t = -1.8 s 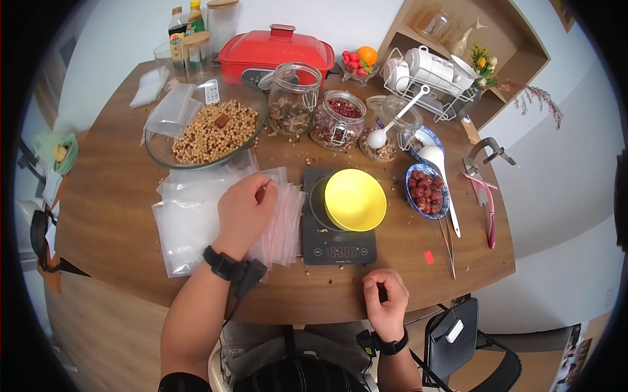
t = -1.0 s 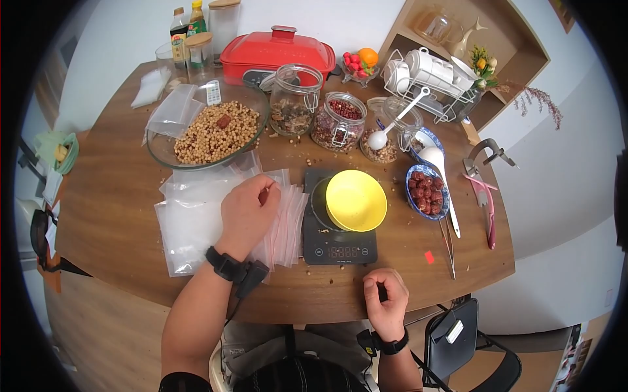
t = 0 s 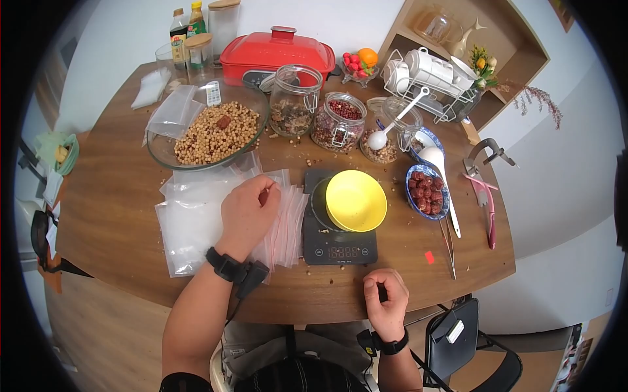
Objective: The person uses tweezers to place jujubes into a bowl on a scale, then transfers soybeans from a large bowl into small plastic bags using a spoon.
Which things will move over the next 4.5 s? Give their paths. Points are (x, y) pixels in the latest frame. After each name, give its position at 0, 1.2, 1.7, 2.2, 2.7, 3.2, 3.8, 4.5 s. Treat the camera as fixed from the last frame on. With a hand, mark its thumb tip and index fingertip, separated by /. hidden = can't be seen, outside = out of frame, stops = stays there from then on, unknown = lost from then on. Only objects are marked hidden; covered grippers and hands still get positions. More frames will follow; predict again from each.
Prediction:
left hand: (275, 188)/(272, 194) (282, 194)/(278, 196) (283, 194)/(278, 198) (282, 195)/(278, 198) (282, 192)/(276, 199) (285, 194)/(273, 202) (285, 195)/(276, 202) (170, 130)/(161, 117)
right hand: (368, 280)/(371, 283) (366, 281)/(369, 283) (366, 281)/(369, 283) (367, 282)/(369, 283) (371, 279)/(371, 282) (385, 221)/(381, 220) (393, 218)/(384, 217) (410, 233)/(398, 237)

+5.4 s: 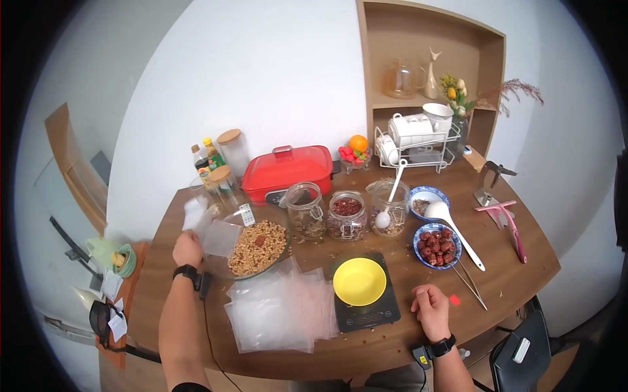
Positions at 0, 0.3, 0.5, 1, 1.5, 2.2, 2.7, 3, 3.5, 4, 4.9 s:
clear plastic zip bag: (201, 227) (161, 245) (161, 271) (214, 298) outside (306, 389) (301, 349) (219, 270) (225, 232) (212, 232) (246, 305)
left hand: (195, 235)/(193, 238) (153, 248)/(153, 253) (154, 281)/(152, 287) (201, 312)/(197, 319) (271, 391)/(255, 390) outside/(309, 382) (277, 373)/(290, 364) (207, 293)/(219, 301) (218, 233)/(217, 241) (197, 230)/(197, 237) (222, 311)/(229, 313)
right hand: (420, 289)/(414, 295) (421, 289)/(414, 294) (424, 288)/(417, 293) (426, 300)/(419, 304) outside/(294, 385) outside (353, 374)/(336, 330) (412, 266)/(406, 255) (408, 271)/(406, 266) stops

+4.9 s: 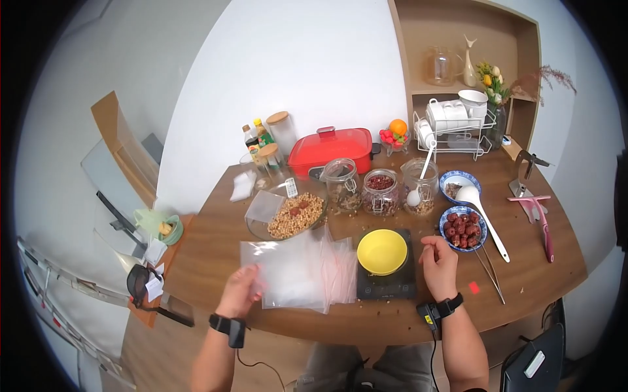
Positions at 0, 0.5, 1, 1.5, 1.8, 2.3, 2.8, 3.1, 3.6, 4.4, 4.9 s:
clear plastic zip bag: (278, 267) (297, 266) stops
metal tweezers: (491, 275) (491, 275) (486, 263) (407, 228) (312, 215) (299, 209) (306, 203) (309, 204) (312, 201) (463, 231) (471, 235)
dried red jujube: (295, 211) (295, 211) (295, 211) (295, 211) (295, 211) (293, 207) (283, 205) stops
dried red jujube: (304, 205) (304, 205) (304, 205) (304, 205) (304, 205) (304, 205) (304, 205) (303, 204) (306, 198) (451, 214) (459, 217)
left hand: (252, 264)/(259, 268) (303, 285)/(292, 273) (306, 259)/(301, 260) (316, 247)/(314, 251) stops
right hand: (429, 246)/(424, 243) (494, 278)/(502, 264) (490, 282)/(497, 273) (415, 244)/(417, 238) (319, 224)/(324, 219) (307, 215)/(312, 211) (312, 210)/(319, 208) (316, 211)/(323, 209) (318, 207)/(326, 205) (466, 247)/(472, 245) (473, 252)/(478, 252)

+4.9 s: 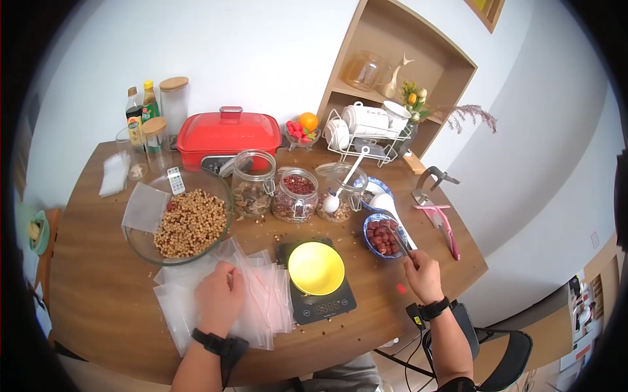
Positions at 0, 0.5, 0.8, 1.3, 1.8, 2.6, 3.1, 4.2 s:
metal tweezers: (401, 244) (404, 237) (333, 231) (235, 232) (234, 237) (178, 216) (181, 205) (266, 225)
dried red jujube: (172, 206) (172, 206) (172, 206) (172, 206) (172, 206) (172, 206) (172, 202) (241, 205)
right hand: (406, 260)/(408, 259) (406, 252)/(408, 250) (341, 251)/(342, 242) (252, 254)/(254, 243) (247, 255)/(251, 245) (187, 223)/(195, 217) (190, 213)/(198, 205) (283, 244)/(287, 234)

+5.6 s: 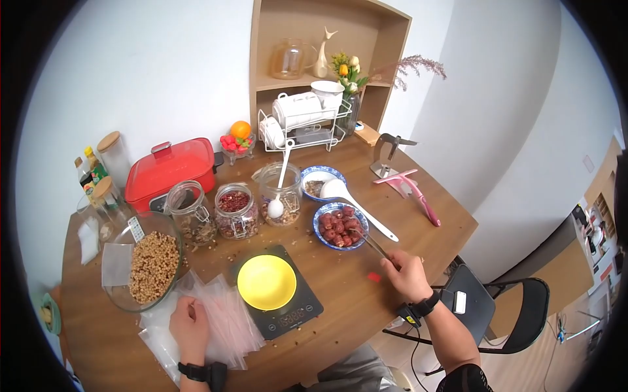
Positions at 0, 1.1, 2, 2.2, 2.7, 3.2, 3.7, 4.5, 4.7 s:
metal tweezers: (371, 242) (153, 310) (128, 254) (125, 252) (126, 248) (122, 242) (109, 304) (113, 293) (114, 283)
left hand: (197, 303)/(195, 305) (197, 306)/(197, 307) (200, 307)/(197, 302) (199, 306)/(196, 302) (198, 306)/(196, 304) (200, 305)/(196, 304) (202, 310)/(192, 299) (209, 307)/(204, 298) (210, 308)/(206, 302)
right hand: (384, 262)/(388, 258) (185, 326)/(178, 313) (135, 257)/(143, 251) (135, 254)/(141, 251) (136, 250)/(141, 248) (132, 248)/(141, 244) (120, 309)/(126, 303) (127, 294)/(127, 292) (128, 287)/(127, 282)

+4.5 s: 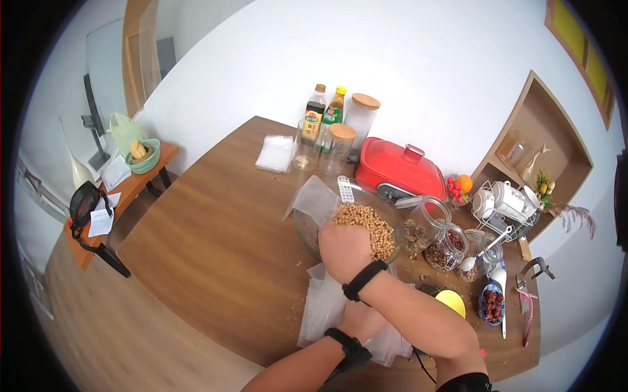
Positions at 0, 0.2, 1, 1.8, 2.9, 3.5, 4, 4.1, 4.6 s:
small translucent white pouch: (316, 200) (316, 200) (316, 200) (316, 200) (308, 192) (270, 288) (443, 362) (448, 358) (442, 356)
metal tweezers: (313, 228) (326, 223) (417, 246) (499, 337) (501, 351) stops
left hand: (397, 303)/(391, 293) (394, 304)/(388, 296) (392, 297)/(387, 295) (390, 305)/(385, 296) (288, 197)/(279, 195) (270, 297)/(279, 281) (431, 359)/(428, 352) (432, 361)/(426, 356) (422, 362)/(410, 358)
right hand: (331, 242)/(332, 240) (339, 237)/(340, 233) (428, 268)/(439, 269) (495, 349)/(498, 348) (511, 365)/(516, 359) (491, 364)/(496, 357) (469, 354)/(477, 350) (475, 349)/(482, 343) (468, 350)/(475, 345)

